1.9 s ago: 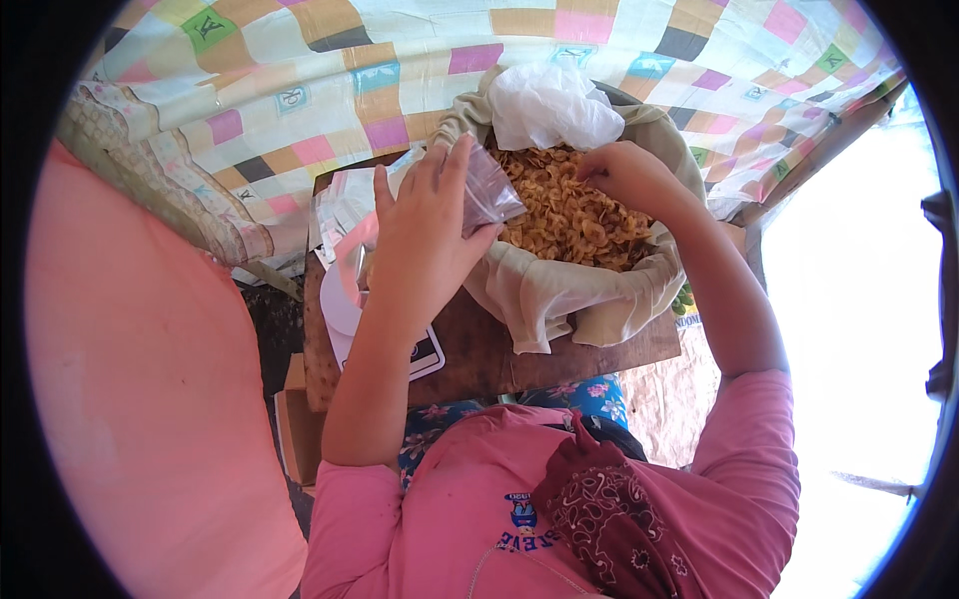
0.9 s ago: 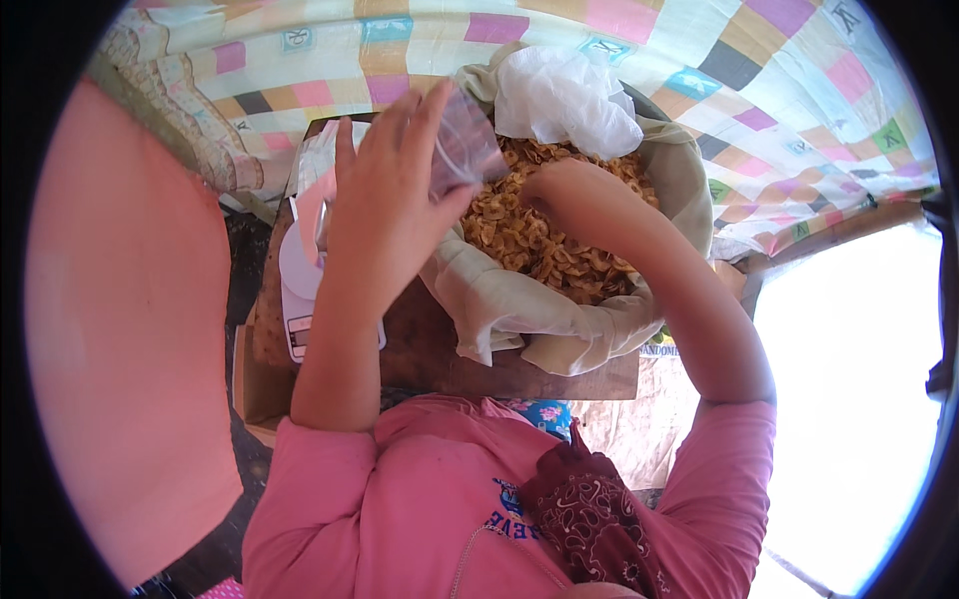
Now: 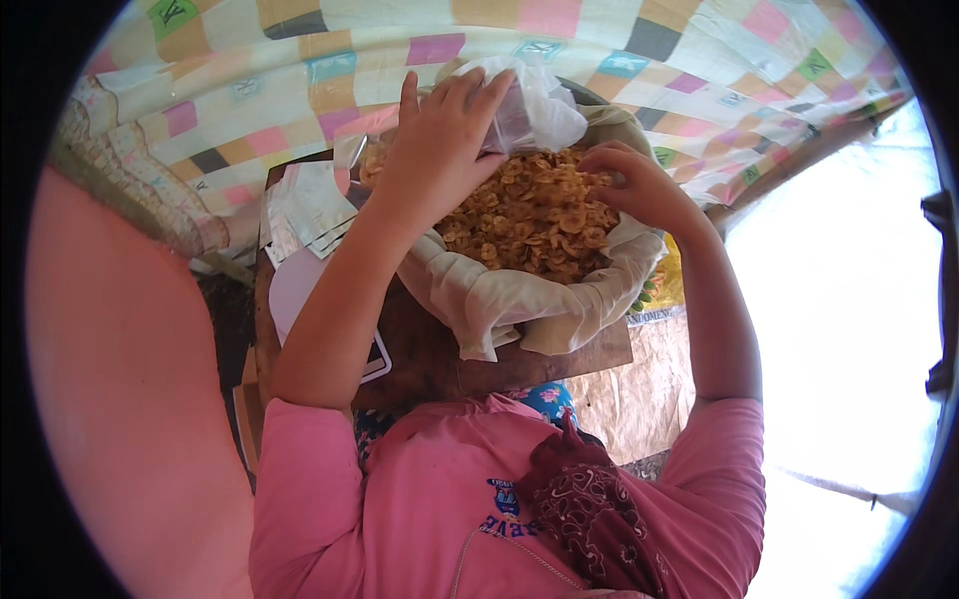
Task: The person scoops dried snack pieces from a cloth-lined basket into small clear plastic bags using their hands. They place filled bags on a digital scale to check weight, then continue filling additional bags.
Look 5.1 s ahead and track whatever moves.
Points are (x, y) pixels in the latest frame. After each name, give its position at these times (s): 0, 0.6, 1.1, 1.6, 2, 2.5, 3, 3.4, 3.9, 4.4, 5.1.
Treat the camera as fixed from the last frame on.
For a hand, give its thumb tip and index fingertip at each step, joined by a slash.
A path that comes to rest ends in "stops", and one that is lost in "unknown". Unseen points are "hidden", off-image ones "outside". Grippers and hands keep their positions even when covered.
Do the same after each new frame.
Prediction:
clear plastic zip pouch: (505, 120) (476, 151) (453, 170) (435, 157) (439, 165) (443, 157) (453, 163) (457, 161) (436, 153) (440, 162) (434, 158)
left hand: (491, 149)/(510, 72) (459, 181)/(466, 89) (443, 206)/(445, 113) (433, 190)/(425, 103) (433, 196)/(429, 113) (436, 190)/(430, 107) (442, 199)/(439, 117) (445, 196)/(442, 113) (432, 187)/(423, 105) stops
right hand: (588, 195)/(578, 172) (551, 209)/(539, 196) (537, 181)/(529, 177) (500, 162)/(498, 153) (521, 184)/(522, 176) (510, 169)/(505, 158) (524, 152)/(526, 146) (500, 130)/(502, 130) (513, 158)/(506, 150) (523, 177)/(523, 169) (487, 135)/(485, 125)

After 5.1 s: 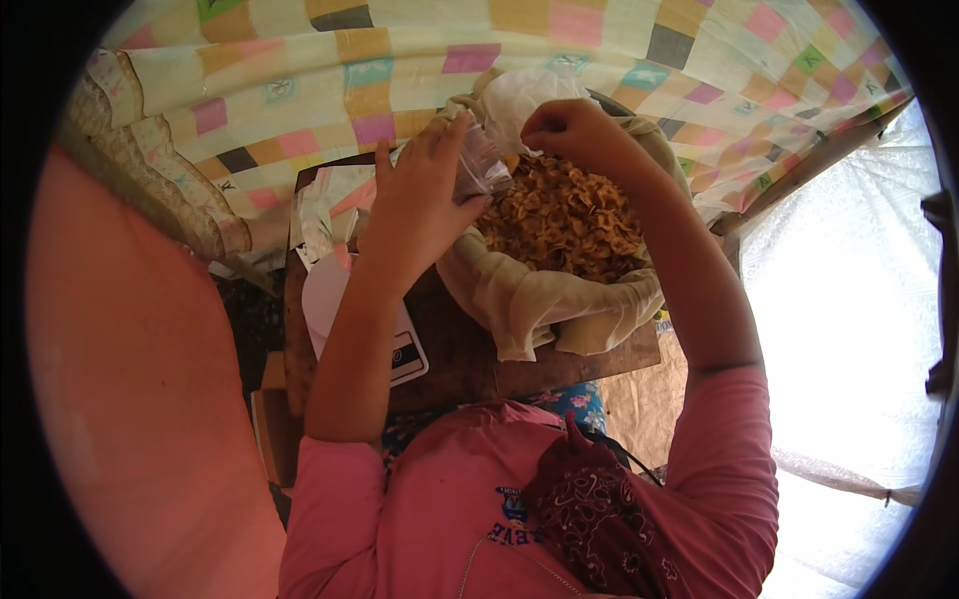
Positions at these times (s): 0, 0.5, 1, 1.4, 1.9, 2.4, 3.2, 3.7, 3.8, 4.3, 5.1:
clear plastic zip pouch: (478, 162) (453, 164) (443, 172) (456, 165) (462, 180) (465, 186) (496, 169) (485, 183) (484, 181) (476, 184) (501, 181)
left hand: (474, 197)/(466, 115) (454, 195)/(443, 116) (443, 206)/(430, 125) (456, 194)/(443, 117) (461, 210)/(448, 127) (460, 217)/(453, 134) (494, 204)/(485, 120) (480, 214)/(472, 132) (480, 215)/(472, 132) (475, 219)/(463, 134) (490, 213)/(488, 131)
right hand: (526, 142)/(521, 132) (553, 203)/(548, 202) (503, 184)/(499, 178) (511, 204)/(494, 185) (598, 191)/(584, 179) (618, 159)/(593, 162) (566, 134)/(553, 120) (615, 214)/(610, 203) (619, 194)/(613, 183) (586, 170)/(583, 166) (536, 156)/(537, 148)

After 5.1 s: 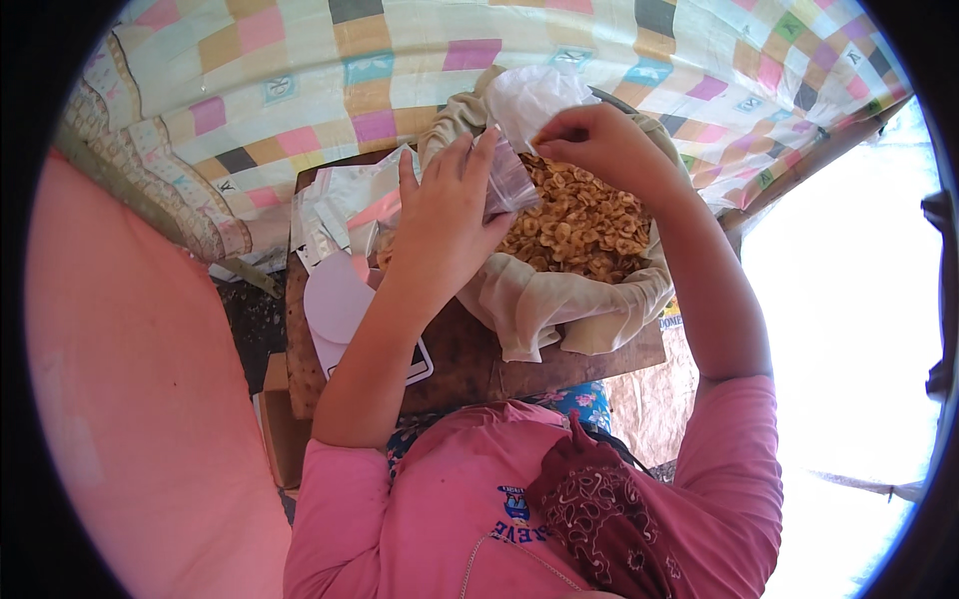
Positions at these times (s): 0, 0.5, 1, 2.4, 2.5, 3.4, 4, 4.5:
clear plastic zip pouch: (505, 180) (477, 172) (470, 184) (460, 200) (460, 200) (481, 188) (441, 179) hidden
left hand: (494, 212)/(492, 129) (477, 206)/(461, 120) (471, 221)/(451, 132) (465, 231)/(443, 150) (465, 232)/(441, 151) (482, 222)/(466, 135) (447, 212)/(421, 127) unknown
right hand: (540, 154)/(541, 145) (535, 232)/(518, 219) (579, 210)/(573, 207) (518, 230)/(514, 224) (519, 226)/(516, 220) (610, 250)/(621, 179) (582, 174)/(574, 165) (546, 220)/(545, 212)

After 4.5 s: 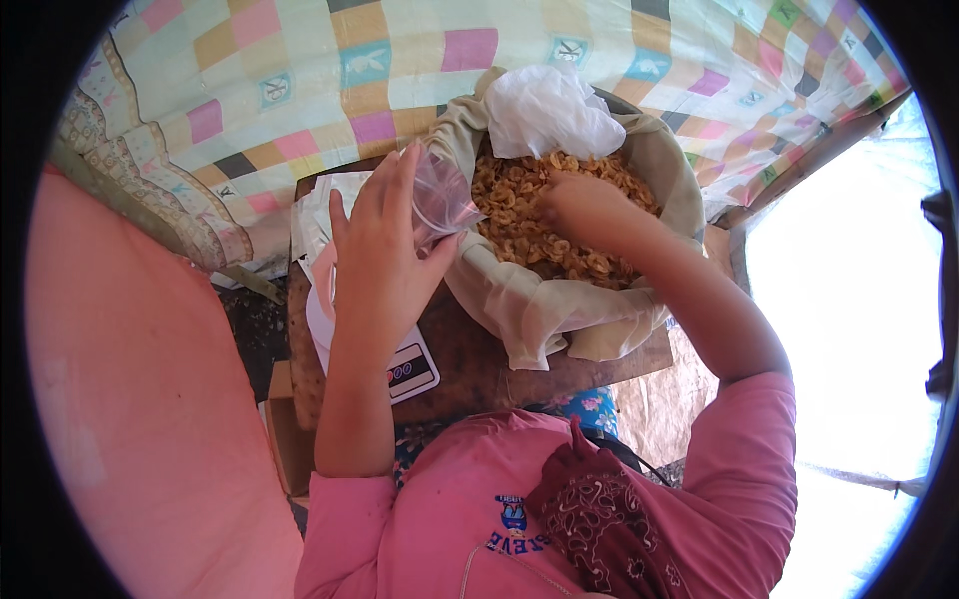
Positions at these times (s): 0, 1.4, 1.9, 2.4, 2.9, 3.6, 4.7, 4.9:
clear plastic zip pouch: hidden (466, 187) (466, 185) (508, 168) (490, 167) (497, 172) (490, 162) (478, 160)
right hand: (550, 223)/(550, 214) (586, 241)/(615, 213) (569, 162)/(567, 149) (563, 130)/(553, 127) (547, 165)/(537, 156) (574, 166)/(570, 159) (585, 187)/(574, 178) (602, 175)/(591, 169)

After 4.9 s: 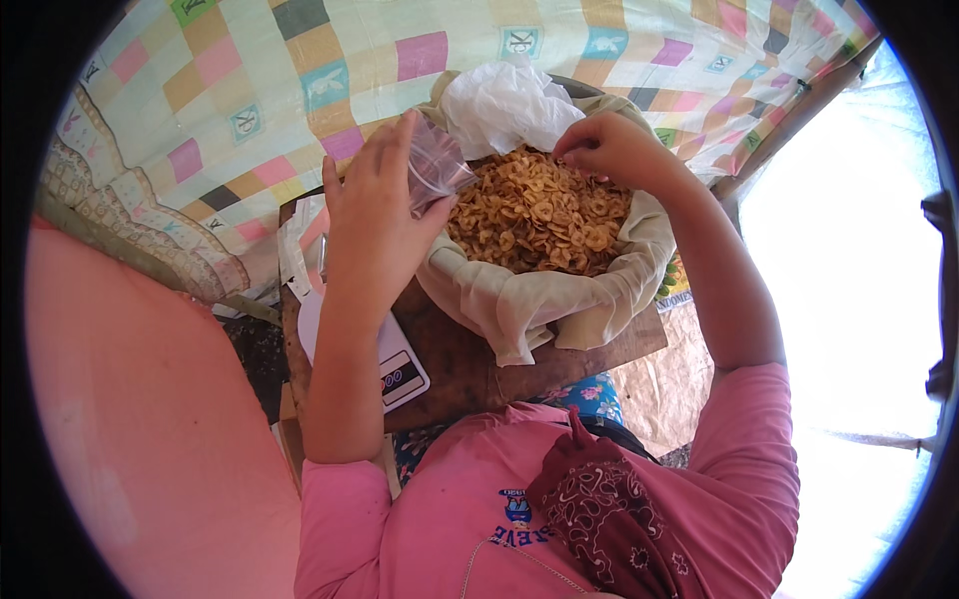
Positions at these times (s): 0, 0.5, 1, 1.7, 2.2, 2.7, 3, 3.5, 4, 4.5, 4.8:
clear plastic zip pouch: (433, 163) (477, 182) (483, 174) (472, 187) (472, 188) (501, 197) (499, 198) (481, 196) (478, 197) stops
golden dried snack chip: hidden hidden hidden (547, 135) (543, 156) (519, 161) (514, 172) hidden hidden hidden hidden
left hand: (436, 197)/(413, 112) (473, 217)/(456, 133) (480, 207)/(465, 119) (470, 220)/(455, 136) (469, 223)/(453, 139) (491, 231)/(489, 146) (489, 235)/(488, 149) (475, 229)/(470, 145) unknown
right hand: (566, 161)/(555, 156) (539, 169)/(543, 170) (543, 208)/(542, 193) (557, 130)/(545, 132) (559, 155)/(549, 146) (537, 167)/(528, 152) (519, 191)/(507, 158) (548, 177)/(536, 152) (565, 158)/(555, 153) (565, 152)/(547, 144) (584, 225)/(579, 209)

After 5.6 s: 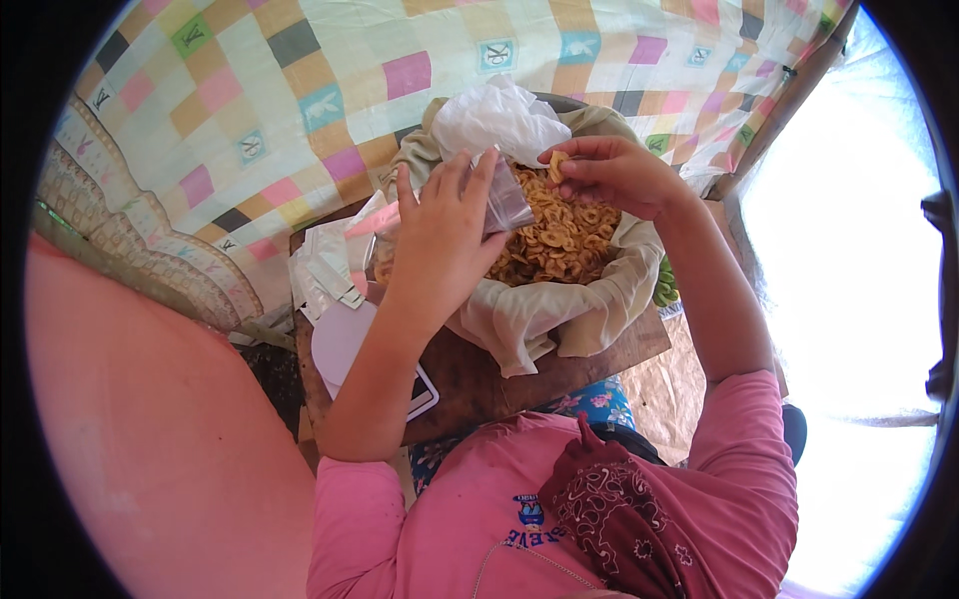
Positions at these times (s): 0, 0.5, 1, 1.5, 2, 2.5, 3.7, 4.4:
clear plastic zip pouch: (485, 209) (496, 204) (495, 206) (488, 193) (403, 200) (409, 227) (421, 250) (437, 248)
right hand: (563, 163)/(541, 159) (556, 161)/(544, 149) (558, 165)/(550, 161) (525, 137)/(499, 118) (556, 240)/(584, 205) (529, 197)/(526, 172) (518, 216)/(511, 204) (444, 220)/(436, 209)

